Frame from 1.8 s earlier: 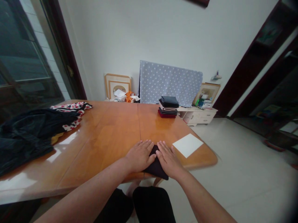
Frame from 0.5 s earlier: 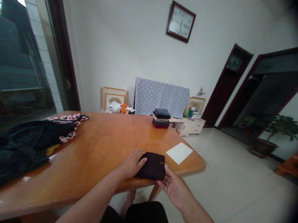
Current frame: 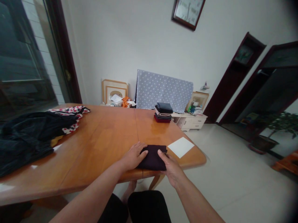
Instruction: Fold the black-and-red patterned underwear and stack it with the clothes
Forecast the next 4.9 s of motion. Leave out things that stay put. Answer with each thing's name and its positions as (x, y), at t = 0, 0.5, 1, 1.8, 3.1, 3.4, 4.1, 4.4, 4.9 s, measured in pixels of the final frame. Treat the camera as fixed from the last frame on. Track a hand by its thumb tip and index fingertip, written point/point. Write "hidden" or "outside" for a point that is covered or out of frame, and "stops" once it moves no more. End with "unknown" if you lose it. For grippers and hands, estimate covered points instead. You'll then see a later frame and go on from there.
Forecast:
black-and-red patterned underwear: (152, 157) (155, 147) (157, 141) (163, 99) (162, 100) (153, 110) (117, 144) stops
right hand: (159, 151)/(157, 152) (166, 148)/(165, 143) (167, 138)/(164, 135) (157, 130)/(157, 133) (157, 131)/(156, 133) (158, 130)/(157, 133) (157, 134)/(157, 136) (153, 140)/(153, 141) (146, 147)/(147, 147)

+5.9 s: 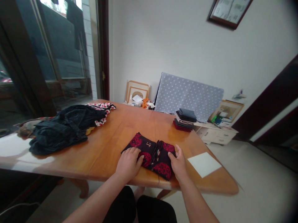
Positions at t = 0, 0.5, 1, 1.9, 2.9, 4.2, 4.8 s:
black-and-red patterned underwear: (150, 155) (148, 155) (148, 154) (158, 159) (150, 152) stops
left hand: (143, 156)/(143, 154) (143, 156)/(142, 154) (143, 156)/(142, 154) (148, 158)/(149, 153) (166, 159)/(171, 156) (143, 153)/(145, 148) (152, 166)/(155, 166)
right hand: (170, 152)/(175, 145) (158, 149)/(161, 154) (155, 154)/(159, 153) (191, 164)/(190, 164) (170, 152)/(170, 156) (157, 154)/(158, 150) (171, 160)/(172, 166)

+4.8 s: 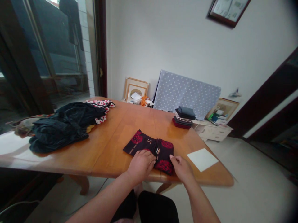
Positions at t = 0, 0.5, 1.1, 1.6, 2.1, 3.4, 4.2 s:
black-and-red patterned underwear: (150, 151) (150, 149) (143, 144) (141, 144) stops
left hand: (154, 162)/(157, 162) (152, 162)/(159, 156) (148, 148)/(142, 139) (134, 144)/(132, 142) (130, 144)/(128, 141) (137, 154)/(140, 143) (128, 153)/(137, 142)
right hand: (171, 156)/(172, 162) (169, 152)/(173, 150) (157, 140)/(156, 138) (150, 150)/(150, 147) (142, 155)/(141, 146) (146, 155)/(144, 149) (146, 154)/(144, 149)

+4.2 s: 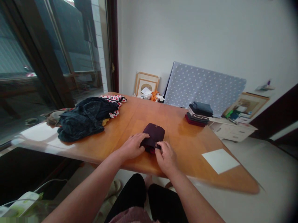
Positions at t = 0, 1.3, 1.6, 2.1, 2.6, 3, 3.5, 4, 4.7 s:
black-and-red patterned underwear: (152, 138) (152, 137) (152, 137) (155, 137) (155, 139) (153, 139) (167, 146) (166, 144) (169, 144)
left hand: (141, 148)/(150, 137) (139, 147)/(149, 138) (143, 145)/(150, 138) (161, 142)/(159, 132) (158, 137)/(158, 130) (144, 134)/(143, 133) (170, 164)/(167, 152) (155, 150)/(158, 146) (156, 145)/(154, 144)
right hand: (159, 150)/(157, 145) (156, 153)/(153, 143) (156, 154)/(154, 143) (163, 154)/(159, 147) (169, 149)/(166, 146) (169, 150)/(166, 147) (181, 144)/(182, 140) (169, 147)/(171, 139) (168, 144)/(166, 138)

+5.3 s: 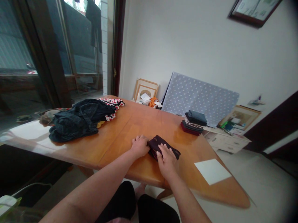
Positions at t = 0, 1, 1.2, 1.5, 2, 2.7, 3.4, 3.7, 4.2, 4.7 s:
black-and-red patterned underwear: (162, 150) (168, 152) (167, 155) (166, 153) (166, 152) (166, 152) (166, 153) stops
left hand: (148, 147)/(148, 146) (166, 149)/(166, 141) (168, 152)/(166, 140) (168, 152)/(168, 142) (170, 153)/(168, 142) (172, 160)/(166, 141) (174, 163)/(167, 141) (174, 164)/(166, 141) (168, 152)/(165, 142) (161, 155)/(164, 152)
right hand: (160, 154)/(158, 145) (169, 162)/(164, 154) (188, 164)/(183, 161) (177, 172)/(174, 167) (186, 164)/(184, 160) (180, 152)/(178, 155) (183, 148)/(180, 153) (179, 153)/(176, 147) (173, 157)/(171, 149) (175, 161)/(171, 156)

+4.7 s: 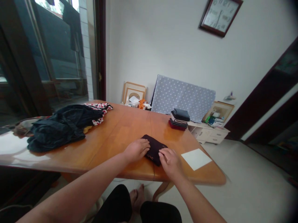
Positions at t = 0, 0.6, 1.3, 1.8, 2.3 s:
black-and-red patterned underwear: (153, 149) (150, 148) (153, 149) (179, 137) (182, 136)
left hand: (150, 150)/(152, 148) (147, 151)/(150, 149) (145, 151)/(150, 147) (146, 154)/(147, 148) (147, 155)/(147, 149)
right hand: (162, 154)/(159, 150) (157, 147)/(155, 143) (156, 145)/(156, 145) (182, 134)/(183, 136) (191, 141)/(192, 137)

